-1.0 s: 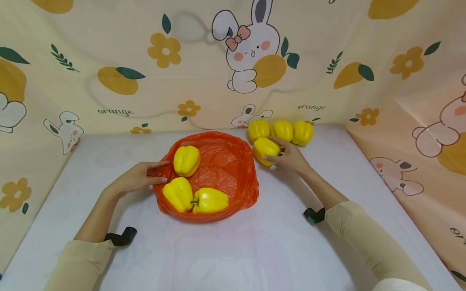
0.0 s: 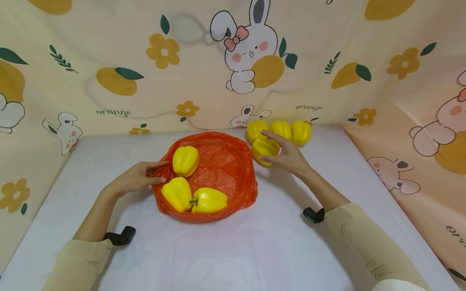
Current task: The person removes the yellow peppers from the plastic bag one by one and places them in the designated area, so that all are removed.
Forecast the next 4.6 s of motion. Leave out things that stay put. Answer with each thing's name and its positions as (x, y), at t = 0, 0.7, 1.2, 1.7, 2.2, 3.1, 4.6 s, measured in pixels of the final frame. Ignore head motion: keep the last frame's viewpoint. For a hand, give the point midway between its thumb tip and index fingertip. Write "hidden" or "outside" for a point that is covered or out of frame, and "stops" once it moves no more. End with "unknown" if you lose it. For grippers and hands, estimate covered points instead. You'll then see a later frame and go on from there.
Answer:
yellow bell pepper: (209, 200) (209, 200) (209, 200) (209, 200) (210, 198) (227, 172) (278, 146)
right hand: (264, 145) (241, 159) (223, 181) (211, 196) (211, 197) (230, 168) (283, 139)

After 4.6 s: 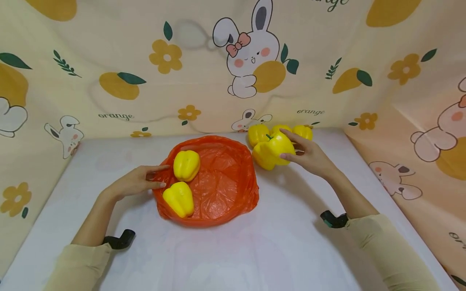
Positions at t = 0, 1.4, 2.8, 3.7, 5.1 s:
yellow bell pepper: (279, 150) (294, 154) (291, 158) (295, 157) (295, 157)
right hand: (285, 143) (302, 148) (296, 146) (260, 143) (209, 152)

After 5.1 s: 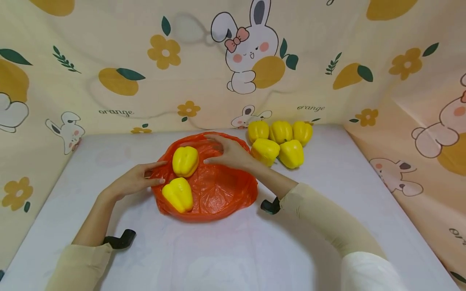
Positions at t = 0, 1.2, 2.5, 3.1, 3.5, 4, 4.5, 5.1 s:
yellow bell pepper: (185, 161) (184, 158) (201, 152) (223, 144) (233, 141) (250, 137) (270, 134) (293, 135)
right hand: (208, 148) (189, 155) (209, 148) (230, 141) (240, 139) (257, 135) (279, 132) (302, 134)

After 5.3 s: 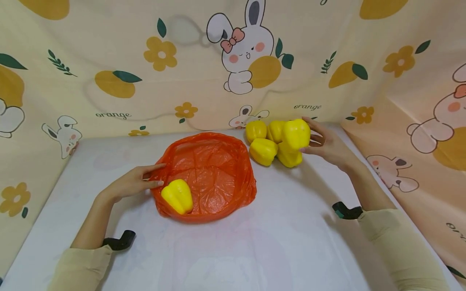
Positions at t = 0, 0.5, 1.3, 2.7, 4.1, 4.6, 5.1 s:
yellow bell pepper: (296, 134) (308, 138) (312, 148) (309, 152) stops
right hand: (305, 133) (317, 136) (321, 146) (310, 139) (235, 166) (205, 178) (188, 189)

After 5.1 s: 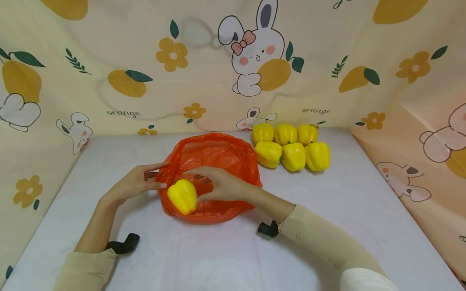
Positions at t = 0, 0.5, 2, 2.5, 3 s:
yellow bell pepper: (182, 196) (182, 196) (217, 176) (244, 171) (264, 171)
right hand: (194, 189) (187, 195) (224, 173) (251, 169) (273, 169)

